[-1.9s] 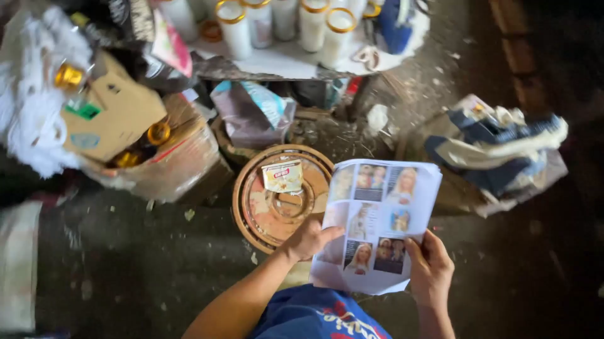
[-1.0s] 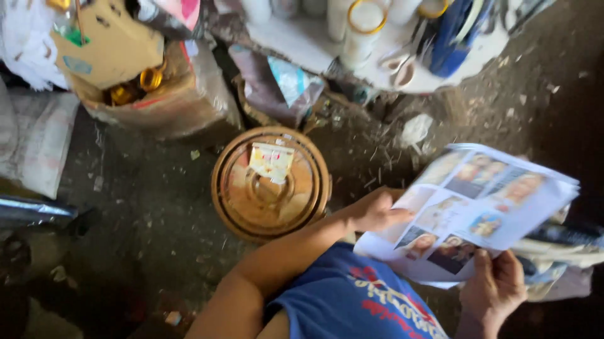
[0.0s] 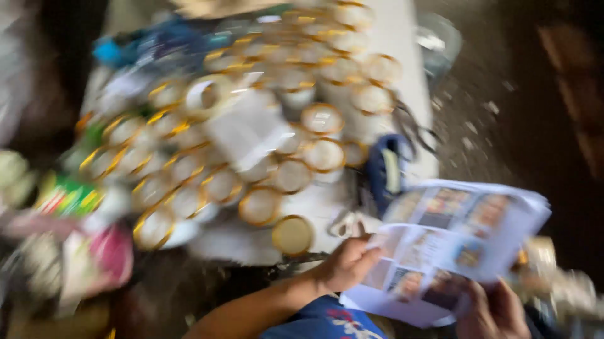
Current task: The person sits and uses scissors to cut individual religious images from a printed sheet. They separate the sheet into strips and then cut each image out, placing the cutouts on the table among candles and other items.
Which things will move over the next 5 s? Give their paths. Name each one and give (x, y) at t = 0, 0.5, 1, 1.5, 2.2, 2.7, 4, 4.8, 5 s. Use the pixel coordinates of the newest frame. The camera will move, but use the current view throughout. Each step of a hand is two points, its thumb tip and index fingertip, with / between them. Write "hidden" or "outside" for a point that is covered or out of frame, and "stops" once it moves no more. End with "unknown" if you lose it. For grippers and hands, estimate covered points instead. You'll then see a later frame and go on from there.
stack of printed picture sheets: (445, 252) (375, 273) (322, 297) (299, 306) (288, 307) (286, 315) (294, 307) (306, 285) (307, 287)
thin set of printed picture sheets: hidden hidden hidden hidden (318, 302) (318, 304) (330, 299) (359, 297) (363, 301)
left hand: (382, 250)/(389, 256) (341, 280)/(336, 279) (283, 305)/(270, 315) (244, 322)/(238, 324) (251, 318)/(256, 323) outside/(257, 305) (253, 329)/(268, 319) (264, 298)/(262, 304) (265, 301)/(260, 307)
right hand: (463, 278)/(469, 269) (407, 304)/(415, 294) (351, 305)/(361, 296) (335, 307)/(344, 298) (326, 304)/(334, 295) (325, 309)/(334, 298) (334, 305)/(345, 298) (351, 298)/(360, 292) (354, 317)/(363, 311)

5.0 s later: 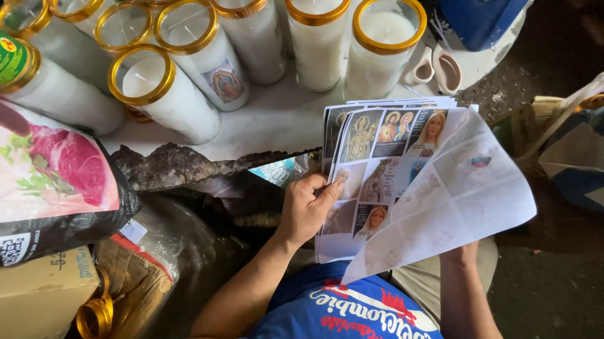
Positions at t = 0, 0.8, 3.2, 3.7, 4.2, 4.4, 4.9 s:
stack of printed picture sheets: (382, 179) (386, 186) (368, 82) outside outside hidden hidden
thin set of printed picture sheets: (451, 196) (444, 199) hidden hidden (431, 211) (419, 194) (444, 208)
left hand: (343, 183)/(334, 196) (354, 195)/(343, 204) (290, 138)/(274, 135) unknown
right hand: (443, 219)/(454, 209) (446, 206)/(456, 194) unknown

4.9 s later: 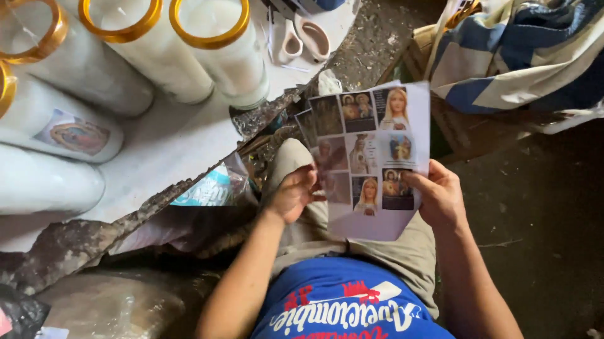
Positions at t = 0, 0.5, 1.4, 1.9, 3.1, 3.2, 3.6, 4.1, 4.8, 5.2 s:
thin set of printed picture sheets: (368, 160) (396, 155) (382, 156) (375, 163) (366, 164) (364, 164) (364, 163) (304, 196) (309, 208) (301, 190)
left hand: (316, 174)/(319, 172) (355, 147)/(350, 136) (342, 160)/(336, 152) (350, 169)/(354, 161) (327, 161)/(330, 157) (338, 160)/(342, 158) (330, 154)/(335, 160) (251, 208)/(264, 209) (266, 206)/(266, 203) (251, 199)/(250, 195)
right hand: (397, 173)/(405, 167) (426, 179)/(434, 170) (413, 167)/(422, 163) (402, 168)/(413, 158) (400, 156)/(403, 157) (402, 154)/(402, 156) (403, 156)/(403, 157) (355, 200)/(354, 192) (355, 192)/(359, 187) (353, 194)/(360, 185)

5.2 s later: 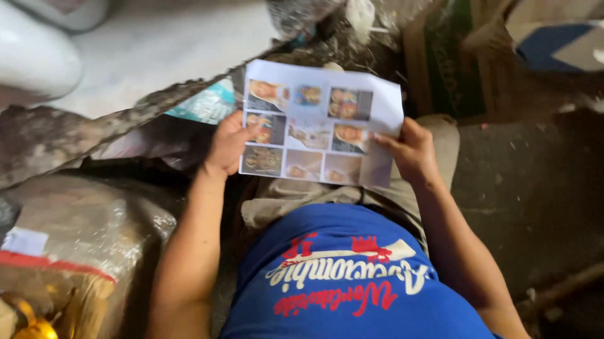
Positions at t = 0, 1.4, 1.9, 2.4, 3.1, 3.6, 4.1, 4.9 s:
thin set of printed picture sheets: (321, 124) (363, 135) (364, 128) (349, 112) (291, 72) outside outside outside
white-handled scissors: outside outside outside outside outside outside outside (304, 35)
left hand: (262, 124)/(260, 119) (315, 121)/(318, 123) (323, 127)/(324, 134) (286, 99)/(287, 108) (199, 123)/(208, 107) outside outside/(37, 21) (56, 42)/(67, 24)
right hand: (378, 139)/(388, 130) (383, 99)/(382, 86) (375, 52)/(379, 54) (405, 85)/(406, 58) (377, 64)/(382, 55) outside outside (329, 113)/(289, 67)

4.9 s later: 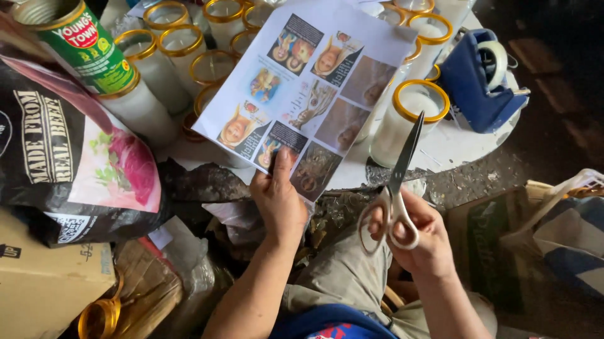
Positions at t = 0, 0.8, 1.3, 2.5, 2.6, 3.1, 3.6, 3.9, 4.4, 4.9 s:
thin set of printed picture sheets: (307, 94) (324, 98) (335, 120) (330, 109) (328, 108) (324, 102) (330, 113) (325, 123) (315, 138) (314, 151)
white-handled scissors: (394, 190) (394, 135) (417, 135) (387, 233) (386, 232) (382, 235) (380, 229) (377, 224) (370, 220) (364, 215)
left hand: (281, 153)/(283, 147) (303, 158)/(310, 157) (277, 142)/(294, 146) (296, 149)/(299, 155) (296, 150)/(298, 161) (298, 157)/(305, 142) (301, 171)/(309, 161) (299, 180)/(307, 172) (298, 193)/(307, 181) (295, 202)/(304, 192)
right hand: (397, 230)/(379, 201) (359, 154)/(400, 124) (385, 166)/(413, 118) (379, 272)/(376, 219) (378, 271)/(374, 218) (370, 268)/(367, 230) (367, 264)/(364, 228) (362, 260)/(372, 259) (357, 257)/(349, 230) (352, 252)/(347, 236)

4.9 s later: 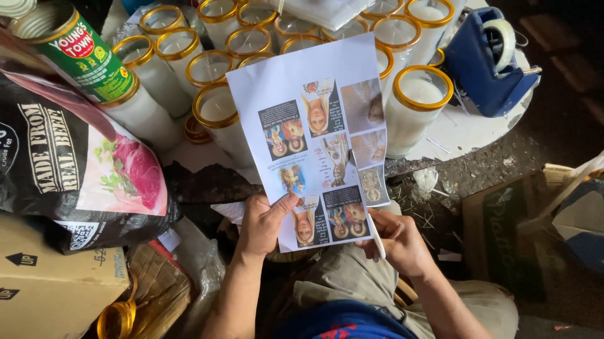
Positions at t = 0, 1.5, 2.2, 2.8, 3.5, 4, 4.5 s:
thin set of printed picture sheets: (311, 143) (312, 164) (310, 162) (315, 171) hidden hidden hidden
white-handled scissors: (366, 205) (356, 184) (354, 172) (354, 158) hidden hidden (430, 219)
left hand: (295, 195)/(304, 185) (305, 203)/(301, 216) (295, 208)/(304, 193) (299, 211)/(308, 196) unknown
right hand: (355, 243)/(350, 227) (337, 213)/(337, 194) (340, 205)/(332, 187) (346, 188)/(333, 169) unknown

